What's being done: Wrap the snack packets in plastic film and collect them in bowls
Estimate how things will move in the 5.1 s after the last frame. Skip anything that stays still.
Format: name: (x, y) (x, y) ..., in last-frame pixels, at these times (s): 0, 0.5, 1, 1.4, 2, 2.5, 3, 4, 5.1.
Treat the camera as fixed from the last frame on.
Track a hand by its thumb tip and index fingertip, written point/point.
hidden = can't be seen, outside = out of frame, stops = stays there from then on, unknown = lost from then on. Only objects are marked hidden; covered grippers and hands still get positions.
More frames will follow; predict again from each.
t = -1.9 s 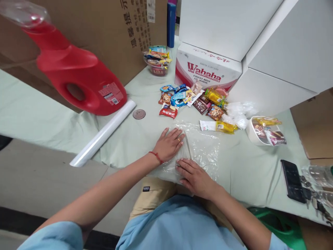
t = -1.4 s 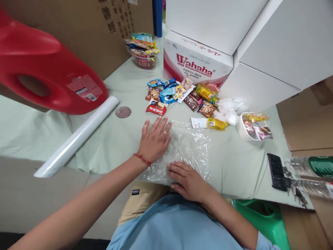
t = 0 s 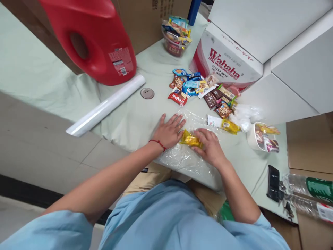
clear plastic film sheet: (188, 144) (188, 145) (188, 145) (187, 144) (190, 144) (191, 137) (191, 132) (190, 138) (193, 139)
left hand: (184, 131)/(187, 120) (184, 131)/(187, 121) (184, 131)/(187, 120) (184, 130)/(187, 120) (159, 143)/(176, 138) (165, 156)/(167, 154) (166, 120)/(165, 118) (175, 145)/(183, 145) (188, 151)/(195, 136)
right hand: (194, 146)/(192, 132) (189, 150)/(191, 133) (195, 142)/(191, 129) (196, 145)/(192, 132) (205, 174)/(206, 161) (216, 158)/(210, 156) (219, 134)/(217, 130) (192, 148)/(181, 140) (210, 145)/(211, 142)

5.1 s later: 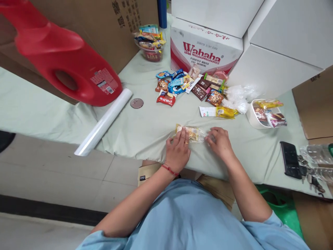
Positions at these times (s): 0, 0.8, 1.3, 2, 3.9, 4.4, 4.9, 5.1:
clear plastic film sheet: (191, 134) (179, 129) (273, 107) (265, 108) (278, 109) stops
yellow snack packet: (188, 133) (179, 129) (273, 107) (264, 109) (278, 109) stops
clear plastic bowl: (151, 48) (151, 48) (151, 48) (151, 48) (190, 80) (175, 101) (156, 126) (147, 121)
bunch of assorted snack packets: (150, 39) (150, 39) (150, 39) (150, 39) (184, 78) (188, 86) (192, 92) (192, 92)
left hand: (186, 147)/(189, 131) (166, 149)/(171, 146) (170, 147)/(174, 144) (169, 148)/(174, 146) (180, 75)/(173, 80) unknown
right hand: (207, 135)/(208, 132) (180, 136)/(177, 127) (287, 99)/(283, 93) (275, 104)/(270, 102) (252, 161)/(248, 155) (263, 136)/(264, 132) (271, 125)/(275, 118) (271, 130)/(272, 124)

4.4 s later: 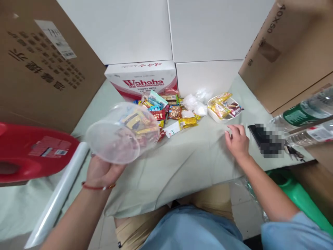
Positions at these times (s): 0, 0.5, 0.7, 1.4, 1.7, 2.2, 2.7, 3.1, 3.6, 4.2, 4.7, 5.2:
clear plastic bowl: (126, 139) (111, 173) (99, 173) (83, 177) (78, 178) stops
bunch of assorted snack packets: (143, 114) (150, 118) stops
clear plastic film sheet: hidden hidden hidden hidden hidden (189, 112) (168, 164) (171, 166) (175, 166) (166, 169) (166, 173) (162, 168)
right hand: (226, 132)/(226, 127) (233, 117)/(233, 109) (232, 122)/(232, 116) (220, 145)/(218, 143) (203, 119)/(201, 118) (188, 119)/(188, 119) (173, 170)/(171, 170) (173, 164)/(176, 160) (180, 160)/(184, 160) (178, 163)/(181, 165) (180, 161)/(180, 162) (172, 169)/(175, 167)

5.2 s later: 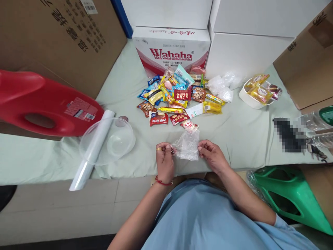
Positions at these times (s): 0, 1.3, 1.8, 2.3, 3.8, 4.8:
clear plastic film sheet: (187, 145) (179, 150) (177, 146) (183, 149) (190, 152) (195, 153)
left hand: (169, 144)/(169, 146) (159, 140)/(163, 148) (157, 145)/(149, 141) (172, 146)/(174, 152) (185, 152)/(179, 143) (163, 140)/(162, 144)
right hand: (198, 146)/(198, 146) (190, 155)/(189, 155) (198, 150)/(199, 152) (195, 148)/(198, 150) (195, 149)/(189, 149) (211, 125)/(211, 132)

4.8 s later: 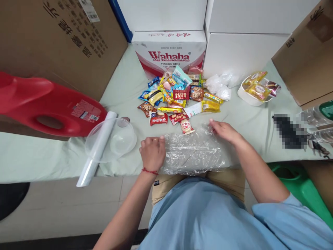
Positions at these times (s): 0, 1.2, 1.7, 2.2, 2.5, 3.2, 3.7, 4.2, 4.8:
clear plastic film sheet: (194, 151) (198, 157) (199, 150) (205, 140) (207, 138) (202, 137) (198, 136) (189, 141) (197, 141)
left hand: (163, 139)/(162, 142) (170, 147)/(173, 141) (163, 141)/(162, 136) (187, 145)/(184, 132) (180, 150)/(179, 137) unknown
right hand: (208, 122)/(209, 130) (182, 142)/(177, 140) (200, 119)/(200, 120) (214, 112)/(216, 115) (223, 112)/(225, 107) unknown

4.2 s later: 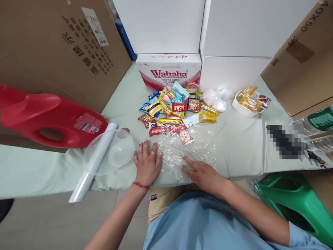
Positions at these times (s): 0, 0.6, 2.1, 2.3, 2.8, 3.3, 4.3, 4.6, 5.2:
clear plastic film sheet: (187, 151) (196, 151) (187, 158) (189, 157) (187, 158) (186, 148) (190, 145) (185, 148) (188, 158)
yellow snack packet: (208, 118) (208, 118) (189, 149) stops
left hand: (160, 153)/(157, 143) (168, 158)/(172, 162) (169, 177)/(174, 155) (169, 178)/(174, 155) (158, 180)/(170, 165) (162, 163)/(166, 165) (168, 147)/(168, 145) (164, 150)/(166, 149) (164, 171)/(165, 174)
right hand: (191, 175)/(181, 169) (220, 139)/(214, 137) (194, 153)/(188, 143) (190, 155)/(185, 141) (208, 175)/(202, 156) (212, 156)/(206, 155) (191, 131)/(190, 124) (192, 151)/(190, 139) (202, 175)/(193, 173)

